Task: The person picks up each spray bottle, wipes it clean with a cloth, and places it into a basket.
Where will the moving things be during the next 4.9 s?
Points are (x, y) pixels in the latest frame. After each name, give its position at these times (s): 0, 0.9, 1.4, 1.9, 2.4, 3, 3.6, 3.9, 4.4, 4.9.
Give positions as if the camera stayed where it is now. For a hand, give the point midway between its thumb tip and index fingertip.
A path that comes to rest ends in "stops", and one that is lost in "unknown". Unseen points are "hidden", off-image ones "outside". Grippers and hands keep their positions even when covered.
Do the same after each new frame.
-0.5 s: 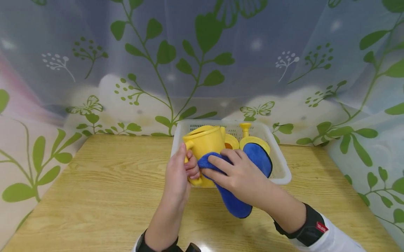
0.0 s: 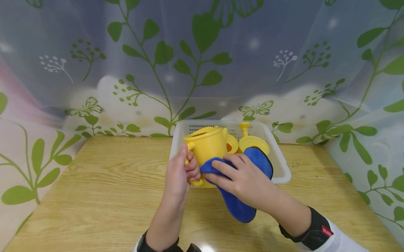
yellow watering can: (208, 151) (207, 153) (211, 154) (210, 162) (210, 162) (210, 154) (211, 160) (212, 159) (209, 156) (208, 153)
blue cloth: (240, 182) (236, 173) (246, 183) (237, 167) (239, 166) (245, 181) (238, 164) (237, 158) (239, 168) (244, 179)
left hand: (188, 151) (187, 150) (185, 150) (190, 152) (189, 152) (182, 150) (187, 152) (187, 152) (183, 150) (179, 149)
right hand: (211, 173) (209, 168) (217, 178) (212, 153) (213, 154) (220, 178) (218, 151) (218, 141) (219, 159) (225, 176)

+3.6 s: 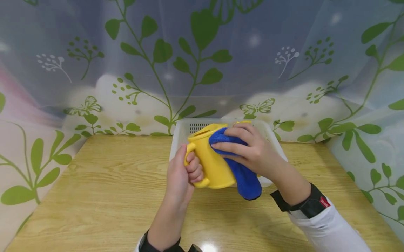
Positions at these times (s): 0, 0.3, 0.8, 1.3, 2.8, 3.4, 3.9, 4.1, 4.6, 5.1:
yellow watering can: (211, 160) (212, 159) (209, 156) (209, 152) (212, 155) (211, 154) (211, 155) (211, 155) (210, 152) (210, 151)
blue cloth: (239, 164) (238, 158) (239, 168) (245, 179) (245, 180) (240, 175) (241, 162) (241, 164) (242, 178) (237, 175)
left hand: (187, 151) (186, 151) (183, 150) (179, 149) (181, 149) (179, 149) (182, 150) (182, 149) (179, 149) (178, 149)
right hand: (219, 150) (218, 141) (219, 159) (225, 176) (230, 167) (227, 155) (222, 134) (223, 138) (228, 157) (228, 150)

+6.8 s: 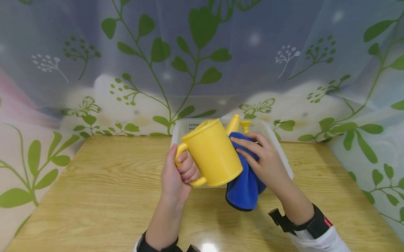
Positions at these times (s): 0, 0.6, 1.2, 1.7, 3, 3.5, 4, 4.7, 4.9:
yellow watering can: (213, 153) (214, 154) (212, 152) (213, 152) (202, 144) (203, 150) (203, 155) (199, 146) (199, 148)
blue cloth: (244, 175) (248, 148) (244, 168) (244, 170) (262, 159) (266, 159) (250, 168) (265, 165) (253, 160)
left hand: (178, 152) (181, 153) (177, 152) (178, 152) (198, 158) (209, 175) (211, 180) (209, 171) (212, 172)
right hand: (234, 146) (231, 120) (228, 140) (231, 141) (256, 129) (257, 129) (220, 146) (225, 157) (213, 156)

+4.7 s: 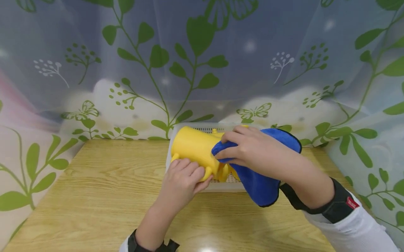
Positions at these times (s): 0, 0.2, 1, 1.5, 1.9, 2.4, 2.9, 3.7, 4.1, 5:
yellow watering can: (196, 149) (195, 151) (196, 163) (196, 154) (199, 166) (200, 167) (201, 163) (201, 168) (203, 163) (208, 174)
blue cloth: (260, 168) (248, 163) (236, 158) (256, 170) (234, 164) (236, 168) (257, 180) (237, 167) (262, 178) (234, 160)
left hand: (205, 174) (208, 175) (212, 178) (209, 178) (214, 184) (214, 188) (213, 188) (211, 189) (210, 185) (216, 192)
right hand: (221, 159) (210, 159) (199, 159) (216, 172) (193, 160) (198, 162) (217, 171) (198, 157) (222, 162) (195, 151)

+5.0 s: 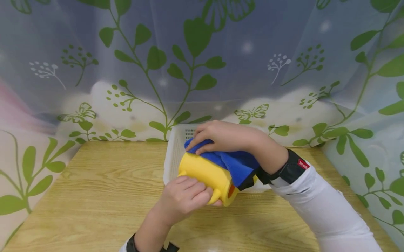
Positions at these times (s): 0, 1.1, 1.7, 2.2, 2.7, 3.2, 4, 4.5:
blue cloth: (232, 161) (250, 171) (247, 167) (268, 183) (249, 169) (250, 171) (262, 180) (248, 163)
left hand: (214, 194) (214, 197) (211, 194) (208, 192) (215, 197) (210, 196) (210, 197) (215, 204)
right hand: (193, 152) (209, 152) (205, 149) (227, 156) (209, 147) (210, 147) (223, 152) (204, 145)

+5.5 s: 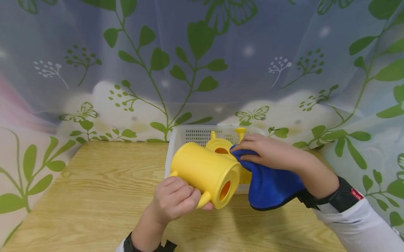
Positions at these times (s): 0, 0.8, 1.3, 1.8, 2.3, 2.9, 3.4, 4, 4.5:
yellow watering can: (206, 173) (211, 177) (207, 177) (203, 172) (186, 150) (194, 155) (184, 144) (187, 146) (191, 152)
blue cloth: (270, 182) (261, 176) (268, 183) (277, 182) (288, 188) (295, 187) (304, 186) (308, 184) (304, 185)
left hand: (204, 196) (211, 201) (204, 198) (197, 190) (171, 158) (164, 151) (175, 149) (194, 158) (197, 163)
right hand: (235, 156) (221, 156) (229, 160) (244, 158) (266, 155) (282, 152) (290, 150) (298, 147) (295, 148)

